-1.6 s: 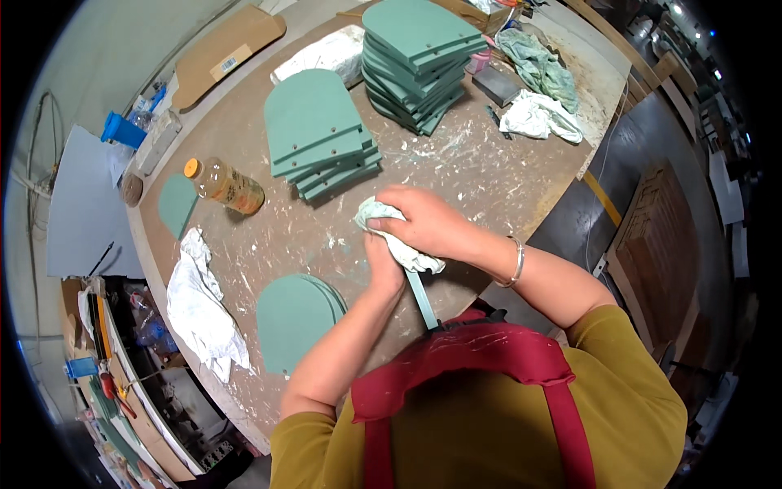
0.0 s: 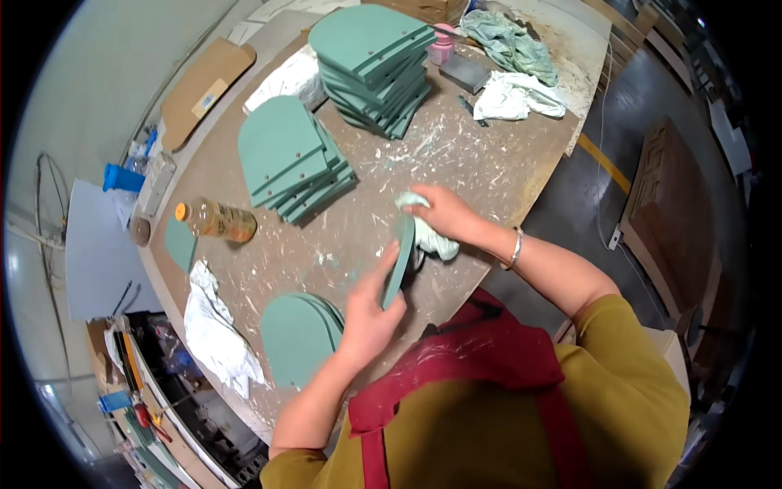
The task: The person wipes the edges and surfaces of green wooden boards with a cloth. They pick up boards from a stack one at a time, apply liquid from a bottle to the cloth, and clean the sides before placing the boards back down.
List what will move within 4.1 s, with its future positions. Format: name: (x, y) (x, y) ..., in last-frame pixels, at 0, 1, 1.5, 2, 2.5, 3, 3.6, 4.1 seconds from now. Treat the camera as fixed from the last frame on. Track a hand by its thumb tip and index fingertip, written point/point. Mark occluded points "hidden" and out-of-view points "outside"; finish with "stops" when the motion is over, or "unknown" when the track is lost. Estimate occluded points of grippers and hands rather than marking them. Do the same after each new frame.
green arched wooden board: (400, 260) (365, 256) (371, 269) (389, 307) (398, 309) (432, 285) (407, 322) (407, 322)
green-stained white cloth: (430, 232) (394, 226) (406, 244) (416, 263) (415, 274) (372, 206) (346, 265) (345, 252)
left hand: (396, 295)/(393, 248) (377, 284)/(360, 243) (378, 278)/(377, 239) (389, 320)/(363, 277) (399, 323)/(372, 283) (432, 307)/(425, 284) (299, 247)/(309, 244) (259, 234)/(252, 227)
right hand: (404, 208)/(408, 203) (373, 200)/(378, 190) (388, 224)/(388, 214) (398, 279)/(388, 253) (400, 289)/(391, 260) (365, 197)/(355, 188) (349, 248)/(341, 243) (350, 223)/(330, 225)

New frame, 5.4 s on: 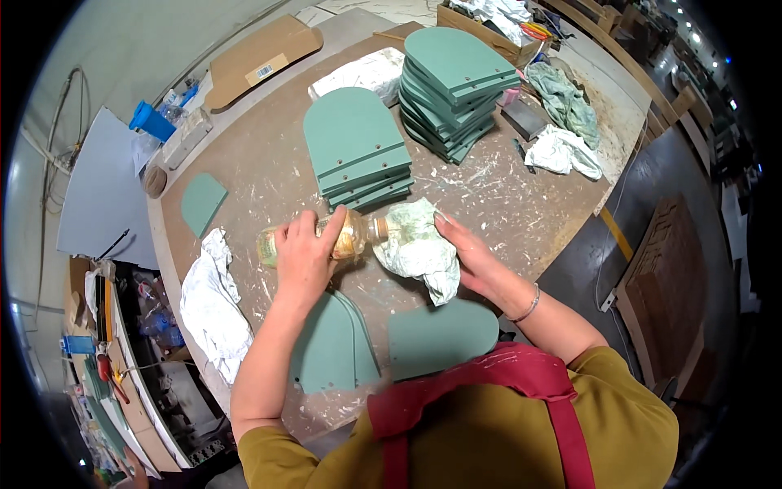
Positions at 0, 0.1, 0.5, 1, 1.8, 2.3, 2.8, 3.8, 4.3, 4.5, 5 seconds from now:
green arched wooden board: (441, 337) (441, 337) (441, 337) (441, 337) (440, 287) (439, 278) (440, 278) (436, 279) (400, 297) (415, 294) (431, 283)
green-stained white cloth: (418, 249) (417, 250) (393, 238) (432, 236) (542, 210) (490, 261) (465, 266) (487, 263) (438, 254) (448, 263) (461, 232)
plastic bottle with orange cap: (320, 240) (318, 239) (332, 228) (269, 199) (280, 200) stops
left hand: (332, 250)/(341, 209) (328, 249)/(338, 210) (327, 248)/(316, 204) (279, 200)/(248, 184) (411, 320)/(414, 298) (408, 308)/(408, 288) (433, 295)/(420, 282) (423, 306)/(417, 281) (414, 302)/(407, 278) (425, 306)/(414, 281) (439, 288)/(432, 262)
right hand: (436, 218)/(417, 212) (436, 220)/(416, 216) (408, 205)/(374, 213) (458, 204)/(423, 212) (550, 183)/(535, 172) (482, 234)/(480, 233) (458, 261)/(455, 247) (471, 236)/(474, 237) (437, 288)/(433, 274) (449, 279)/(451, 259) (450, 265)/(454, 243)

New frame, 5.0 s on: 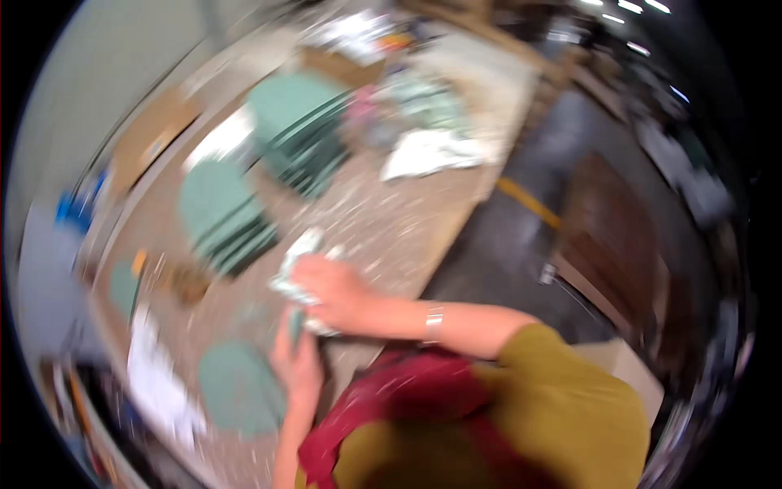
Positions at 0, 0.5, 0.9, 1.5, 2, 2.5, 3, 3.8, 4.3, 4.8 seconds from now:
green arched wooden board: (296, 325) (303, 314) (308, 305) (304, 314) (306, 335) (300, 344) (301, 349) (289, 335) (299, 347) (299, 355)
green-stained white cloth: (302, 271) (290, 290) (374, 272) (315, 293) (315, 315) (313, 321) (307, 333) (308, 306) (298, 335) (312, 315)
left hand: (308, 327)/(296, 305) (299, 333)/(288, 319) (313, 327)/(298, 299) (313, 328)/(296, 302) (315, 342)/(299, 315) (308, 347)/(294, 327) (307, 353)/(289, 335) (299, 349)/(276, 331) (306, 356)/(285, 331) (308, 384)/(286, 365)
right hand: (303, 304)/(296, 284) (281, 338)/(278, 318) (354, 251)/(355, 243) (303, 279)/(305, 266) (303, 307)/(304, 293) (298, 319)/(294, 304) (306, 331)/(302, 317) (281, 281)/(290, 278) (292, 327)/(285, 315) (286, 298)/(294, 285)

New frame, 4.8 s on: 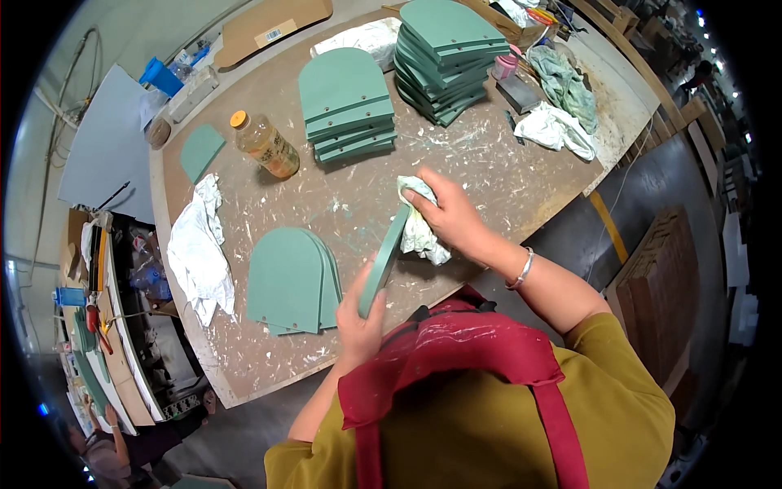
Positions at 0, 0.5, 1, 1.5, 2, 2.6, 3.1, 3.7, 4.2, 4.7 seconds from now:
green arched wooden board: (384, 259) (372, 295) (383, 309) (367, 300) (386, 269) (383, 268) (375, 283) (370, 298) (373, 296) (389, 281)
green-stained white cloth: (420, 224) (397, 272) (392, 285) (379, 281) (426, 224) (445, 218) (412, 243) (408, 276) (407, 265) (426, 244)
left hand: (380, 292)/(367, 264) (372, 314)/(364, 292) (379, 316)/(376, 294) (370, 318)/(358, 295) (368, 319)/(359, 297) (368, 313)/(360, 296) (367, 320)/(359, 297) (368, 318)/(360, 295) (368, 318)/(360, 298) (378, 315)/(372, 294)
right hand: (404, 196)/(413, 189) (388, 256)/(390, 244) (397, 293)/(391, 286) (376, 281)/(378, 270) (416, 194)/(417, 186) (434, 192)/(438, 186) (397, 224)/(398, 214) (383, 250)/(382, 234) (389, 249)/(388, 235) (414, 224)/(417, 214)

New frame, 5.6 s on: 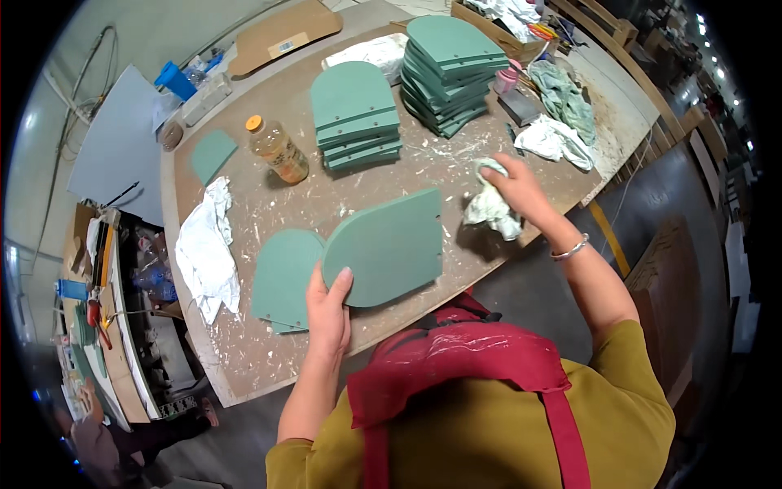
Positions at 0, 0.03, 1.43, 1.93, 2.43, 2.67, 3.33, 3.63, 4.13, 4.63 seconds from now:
green arched wooden board: (385, 249) (385, 249) (251, 284) (327, 228) (270, 251) (266, 264) (304, 290) (336, 308) (335, 289) (362, 317)
green-stained white cloth: (491, 203) (496, 203) (391, 237) (320, 264) (379, 314) (382, 299) (350, 252) (318, 240) (359, 218) (352, 257)
left hand: (350, 271)/(342, 250) (345, 267)/(337, 246) (251, 206)/(271, 225) (296, 169)/(317, 189) (218, 164)/(244, 193) (220, 173)/(245, 204) (274, 196)/(292, 225) (290, 199)/(313, 207) (266, 206)/(299, 232) (295, 207)/(316, 219)
right hand: (481, 178)/(483, 175) (487, 172)/(490, 172) (379, 212)/(383, 209) (314, 258)/(305, 242) (357, 314)/(341, 298) (347, 291)/(344, 283) (333, 232)/(334, 221) (286, 220)/(289, 205) (329, 182)/(336, 186) (309, 226)/(321, 210)

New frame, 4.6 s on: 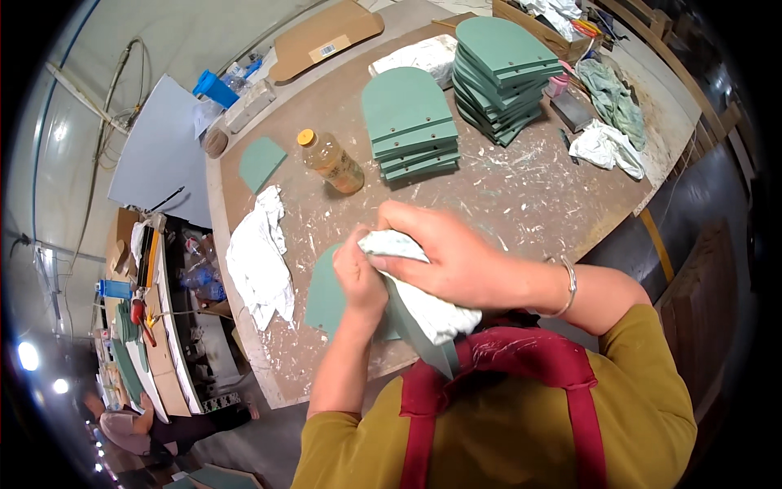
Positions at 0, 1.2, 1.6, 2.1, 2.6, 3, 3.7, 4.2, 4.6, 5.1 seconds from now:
green arched wooden board: (422, 336) (425, 250) (491, 270) (493, 291) stops
green-stained white cloth: (422, 291) (471, 208) (462, 197) (426, 237) (440, 213) (467, 221) (462, 224) (454, 227) (453, 226) (412, 197)
plastic bottle with orange cap: (331, 163) (331, 163) (331, 163) (331, 163) (370, 192) (401, 219) (393, 222) (379, 219) (371, 213) (361, 185)
left hand: (358, 232)/(379, 242) (356, 192)/(375, 197) (456, 253)/(452, 263) (326, 178)/(280, 173) (377, 209)/(366, 170) (423, 236)/(432, 193) (415, 236)/(428, 197) (393, 236)/(419, 197) (384, 233)/(410, 191) (360, 204)/(360, 162)
right hand: (378, 260)/(390, 243) (443, 166)/(442, 157) (463, 170)/(455, 159) (439, 201)/(420, 203) (469, 180)/(445, 183) (477, 193)/(463, 191) (465, 213)/(455, 200) (463, 216)/(450, 200) (466, 211)/(447, 206) (427, 181)/(402, 176)

